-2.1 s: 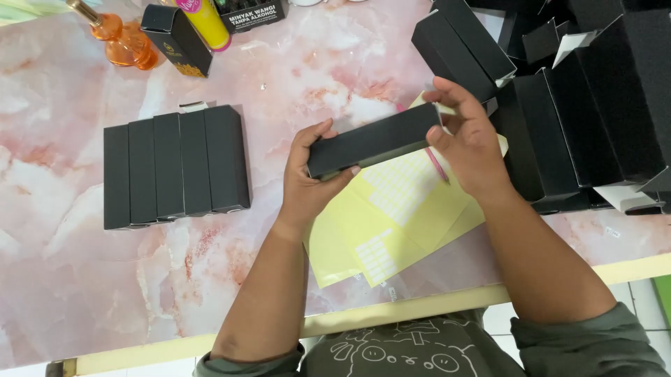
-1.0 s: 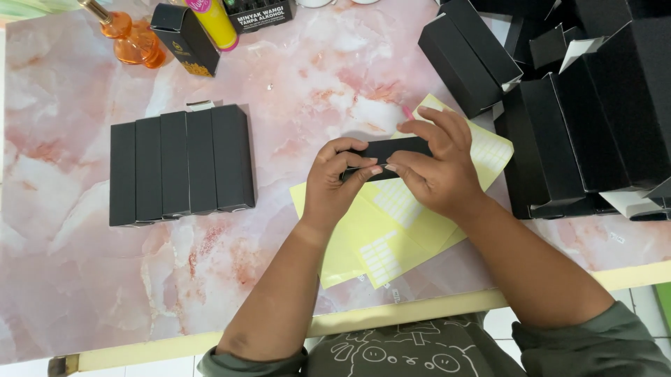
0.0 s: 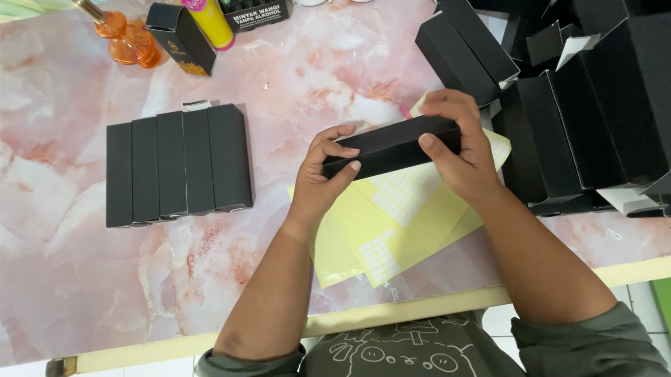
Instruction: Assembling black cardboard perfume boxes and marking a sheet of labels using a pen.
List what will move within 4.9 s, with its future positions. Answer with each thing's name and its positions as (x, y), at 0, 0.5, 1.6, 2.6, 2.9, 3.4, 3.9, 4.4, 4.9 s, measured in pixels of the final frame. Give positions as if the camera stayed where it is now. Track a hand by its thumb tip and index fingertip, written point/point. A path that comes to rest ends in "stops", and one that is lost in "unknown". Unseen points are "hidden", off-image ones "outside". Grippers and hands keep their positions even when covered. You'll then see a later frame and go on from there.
long black cardboard perfume box: (390, 148) (386, 155) (411, 166) (397, 155) (377, 150) (387, 147) (393, 140) (401, 133) (409, 138)
left hand: (360, 164)/(356, 155) (365, 165)/(356, 157) (395, 188)/(322, 121) (369, 179)/(324, 111) (357, 155)/(332, 134) (383, 179)/(357, 145) (369, 161)/(365, 151) (376, 174)/(365, 156) (382, 175)/(361, 149)
right hand: (422, 135)/(422, 109) (406, 154)/(412, 147) (374, 189)/(367, 180) (417, 154)/(432, 143) (389, 171)/(413, 117) (379, 182)/(385, 131) (384, 173)/(408, 120) (410, 151)/(430, 119) (408, 162)/(446, 123)

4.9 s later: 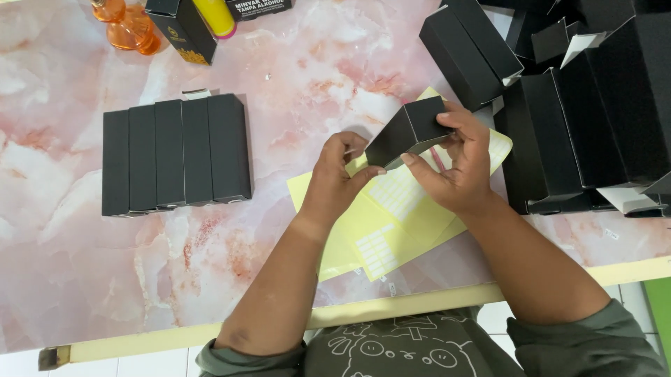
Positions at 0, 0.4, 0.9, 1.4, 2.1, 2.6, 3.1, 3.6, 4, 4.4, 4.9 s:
long black cardboard perfume box: (409, 133) (400, 145) (395, 147) (395, 148) (383, 148) (357, 132) (337, 153) (346, 144) (334, 147) (341, 140) (321, 109)
left hand: (381, 170)/(360, 144) (375, 172)/(372, 154) (383, 185)/(364, 169) (384, 191)/(356, 125) (386, 180)/(346, 130) (367, 156)/(315, 107) (310, 127)/(291, 112) (293, 123)/(296, 110) (305, 125)/(278, 117) (327, 130)/(269, 100) (359, 152)/(320, 108)
right hand: (408, 157)/(447, 118) (401, 166)/(423, 127) (407, 158)/(404, 127) (391, 177)/(409, 124) (369, 199)/(362, 164) (384, 181)/(387, 118) (383, 199)/(375, 149) (386, 185)/(383, 144) (378, 201)/(377, 132) (386, 200)/(379, 142) (410, 158)/(416, 136)

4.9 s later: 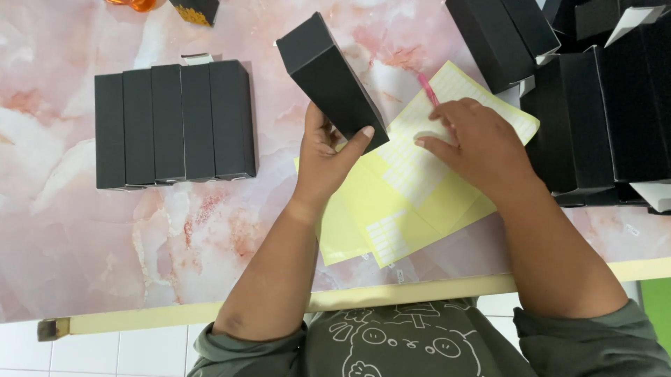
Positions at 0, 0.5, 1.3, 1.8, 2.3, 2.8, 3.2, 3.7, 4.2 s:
long black cardboard perfume box: (332, 84) (341, 81) (394, 129) (388, 116) (398, 125) (397, 135) (401, 133) (402, 137) (402, 142)
left hand: (372, 133)/(332, 82) (367, 123)/(341, 92) (368, 132)/(353, 126) (363, 131)/(341, 128) (374, 135)/(355, 123) (375, 133)/(363, 125) (373, 130)/(352, 98) (376, 144)/(364, 131) (387, 150)/(376, 143)
right hand: (425, 141)/(434, 118) (440, 137)/(456, 140) (424, 127)/(429, 107) (438, 127)/(478, 72) (444, 129)/(447, 71) (427, 133)/(427, 123) (421, 146)/(428, 130) (430, 128)/(435, 122) (418, 142)/(423, 137)

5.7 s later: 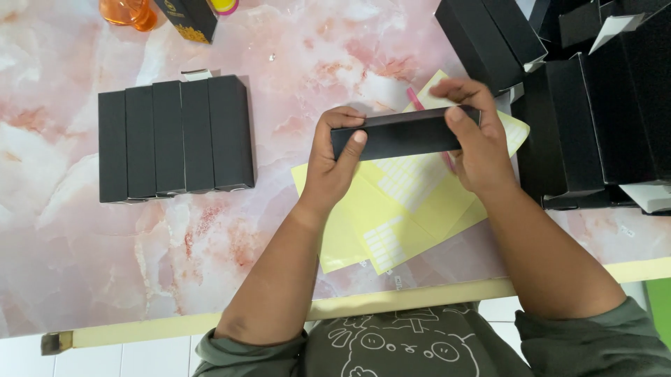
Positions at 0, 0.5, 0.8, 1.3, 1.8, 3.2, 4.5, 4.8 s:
long black cardboard perfume box: (404, 134) (403, 144) (403, 146) (391, 140) (417, 158) (316, 76) stops
pink pen: (432, 131) (432, 131) (432, 131) (432, 131) (432, 131) (441, 142) (420, 153) (417, 155)
left hand: (360, 130)/(358, 123) (385, 161)/(354, 131) (368, 134)/(364, 128) (362, 137)/(345, 123) (389, 173)/(385, 126) (305, 96)/(329, 102) (302, 97)/(326, 95) (301, 97)/(325, 94)
right hand: (448, 109)/(448, 88) (433, 124)/(434, 119) (421, 147)/(432, 122) (415, 153)/(426, 118) (508, 118)/(458, 129) (388, 138)/(390, 150) (369, 167)/(402, 180) (369, 170)/(400, 180)

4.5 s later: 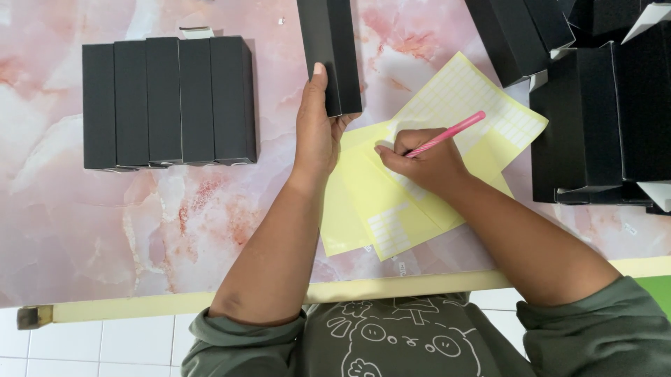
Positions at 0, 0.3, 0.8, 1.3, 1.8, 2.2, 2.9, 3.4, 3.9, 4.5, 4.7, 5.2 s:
pink pen: (438, 138) (435, 140) (438, 133) (441, 133) (439, 136) (439, 133) (447, 125) (454, 100) (475, 117) stops
right hand: (380, 150)/(414, 166) (380, 153)/(413, 165) (384, 150)/(417, 164) (386, 145)/(419, 161) (385, 146)/(419, 160) (389, 146)/(419, 161) (391, 142)/(421, 159) (431, 133)/(471, 158) (401, 169)/(398, 156) (408, 170)/(399, 169) stops

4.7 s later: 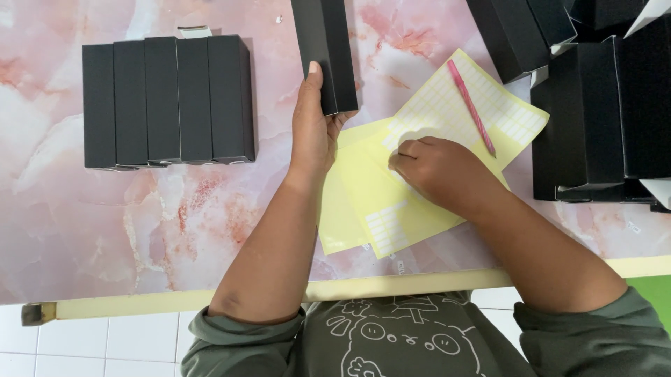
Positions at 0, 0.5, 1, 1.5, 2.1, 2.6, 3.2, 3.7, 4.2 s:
long black cardboard perfume box: (325, 46) (324, 46) (328, 48) (328, 46) (391, 76) (384, 73) (384, 73) (384, 73) (365, 42)
small white label sticker: hidden hidden hidden hidden (437, 115) (412, 123) (400, 130) (423, 108) (394, 142)
left hand: (313, 67)/(335, 64) (312, 68)/(335, 67) (317, 68)/(338, 66) (315, 67)/(338, 65) (398, 121)/(389, 104) (410, 129)/(393, 82) (392, 133)/(392, 87) (379, 111)/(341, 65) (361, 96)/(343, 76)
right hand: (409, 167)/(395, 162) (410, 167)/(397, 164) (414, 161)/(399, 165) (399, 161)/(395, 155) (438, 112)/(440, 109) (416, 133)/(412, 128) (411, 130)/(411, 128) (423, 111)/(427, 108) (398, 143)/(403, 139)

